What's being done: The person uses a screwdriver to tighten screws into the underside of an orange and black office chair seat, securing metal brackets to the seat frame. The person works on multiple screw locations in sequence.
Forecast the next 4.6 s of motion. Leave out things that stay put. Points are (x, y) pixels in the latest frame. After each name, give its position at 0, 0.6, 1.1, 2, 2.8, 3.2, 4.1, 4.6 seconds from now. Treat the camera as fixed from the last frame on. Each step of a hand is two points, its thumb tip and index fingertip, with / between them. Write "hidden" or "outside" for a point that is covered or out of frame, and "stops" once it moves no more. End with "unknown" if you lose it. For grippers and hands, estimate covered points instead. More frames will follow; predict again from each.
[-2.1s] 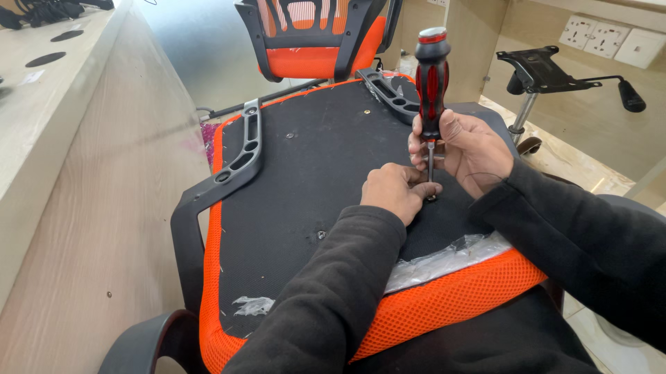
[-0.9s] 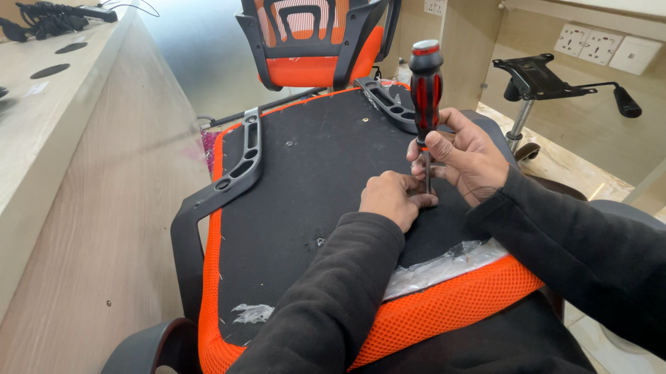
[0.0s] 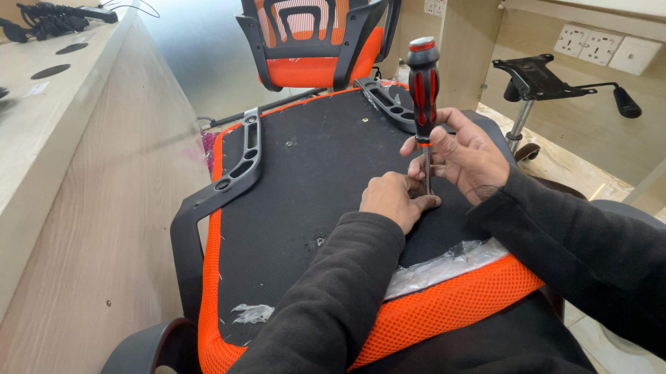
right hand: (440, 128)/(422, 119) (437, 128)/(414, 130) (436, 129)/(419, 122) (441, 123)/(414, 133) (434, 131)/(416, 123) stops

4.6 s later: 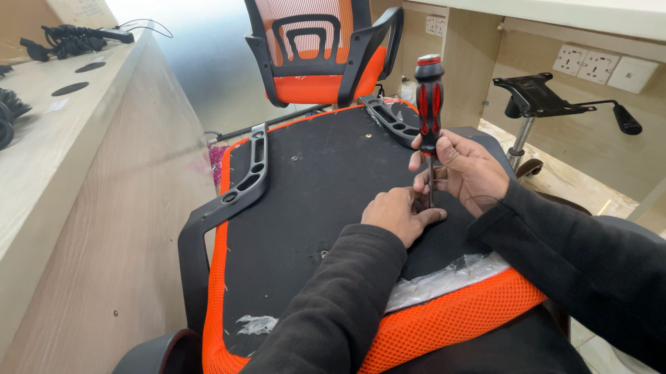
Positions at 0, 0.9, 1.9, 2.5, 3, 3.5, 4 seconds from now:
right hand: (443, 138)/(417, 145) (436, 148)/(425, 138) (435, 153)/(422, 142) (435, 148)/(421, 138) (439, 144)/(419, 144) stops

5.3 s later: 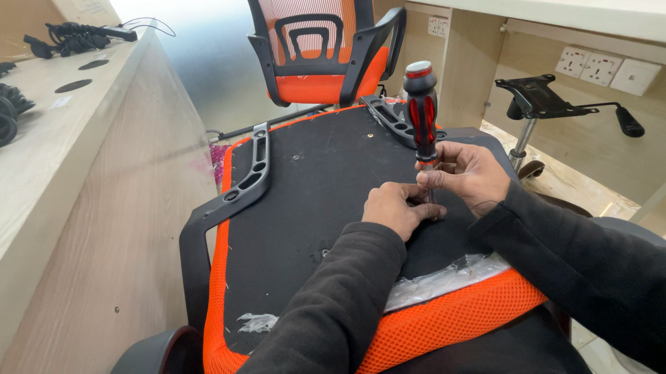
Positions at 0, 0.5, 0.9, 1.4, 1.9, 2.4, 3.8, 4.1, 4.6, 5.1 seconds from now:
red and black screwdriver: (425, 131) (424, 126) (427, 123) (432, 123) (437, 122) (434, 122) (428, 124) (435, 122) (420, 131) (420, 129)
right hand: (424, 178)/(421, 164) (426, 175)/(420, 169) (432, 169)/(423, 169) (433, 167)/(425, 166) (434, 165)/(423, 163) (434, 168)/(424, 164) (430, 173)/(425, 163) (426, 180)/(423, 169) stops

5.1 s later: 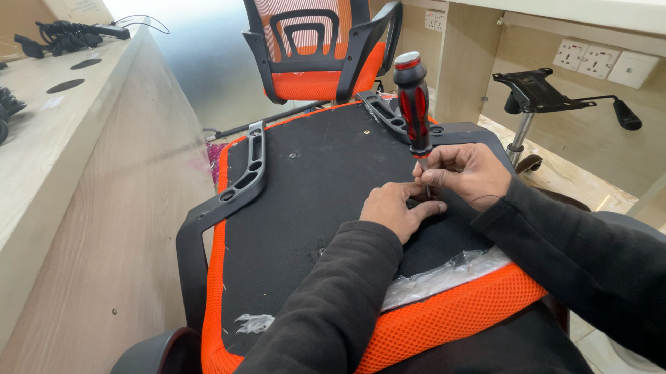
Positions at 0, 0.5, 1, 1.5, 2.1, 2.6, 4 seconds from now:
red and black screwdriver: (417, 126) (427, 120) (429, 120) (432, 120) (425, 122) (427, 120) (430, 118)
right hand: (427, 177)/(421, 173) (428, 174)/(426, 164) (427, 172)/(426, 160) (430, 172)/(427, 163) (429, 171)/(425, 167) (431, 168)/(424, 165) (429, 169)/(426, 160)

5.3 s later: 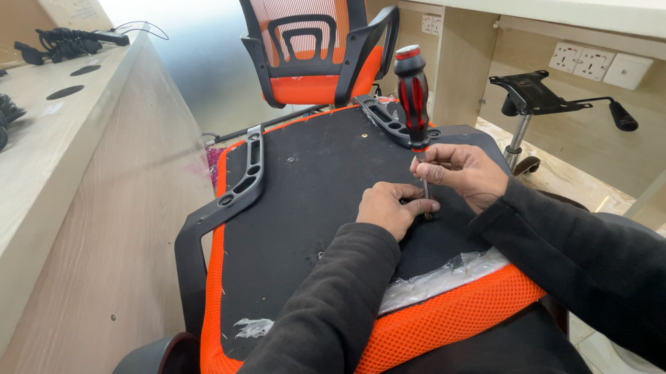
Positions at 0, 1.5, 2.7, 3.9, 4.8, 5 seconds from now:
red and black screwdriver: (417, 123) (430, 120) (421, 121) (426, 121) (423, 118) (433, 118)

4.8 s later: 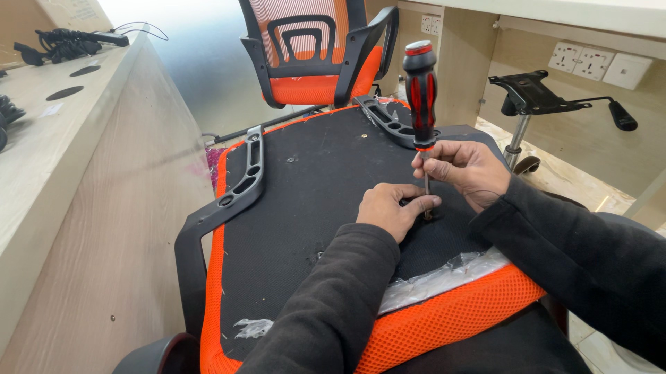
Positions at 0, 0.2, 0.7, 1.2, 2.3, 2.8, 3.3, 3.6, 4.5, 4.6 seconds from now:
red and black screwdriver: (423, 118) (432, 119) (421, 124) (420, 123) (419, 121) (421, 121) (450, 124) (410, 150) (430, 169) (431, 169)
left hand: (437, 202)/(429, 198) (438, 204)/(426, 200) (435, 203)/(427, 200) (438, 205)/(425, 197) (433, 201)/(428, 194) (442, 203)/(427, 192) (422, 183)/(406, 201) (399, 180)/(389, 198) (402, 198)/(395, 202) (402, 198)/(396, 203)
right hand: (431, 165)/(422, 161) (427, 169)/(423, 162) (426, 172)/(421, 165) (428, 169)/(420, 165) (428, 166)/(418, 168) (426, 170)/(420, 174) (428, 163)/(417, 170) (412, 209)/(413, 204) (431, 215)/(421, 213) (432, 217)/(418, 212)

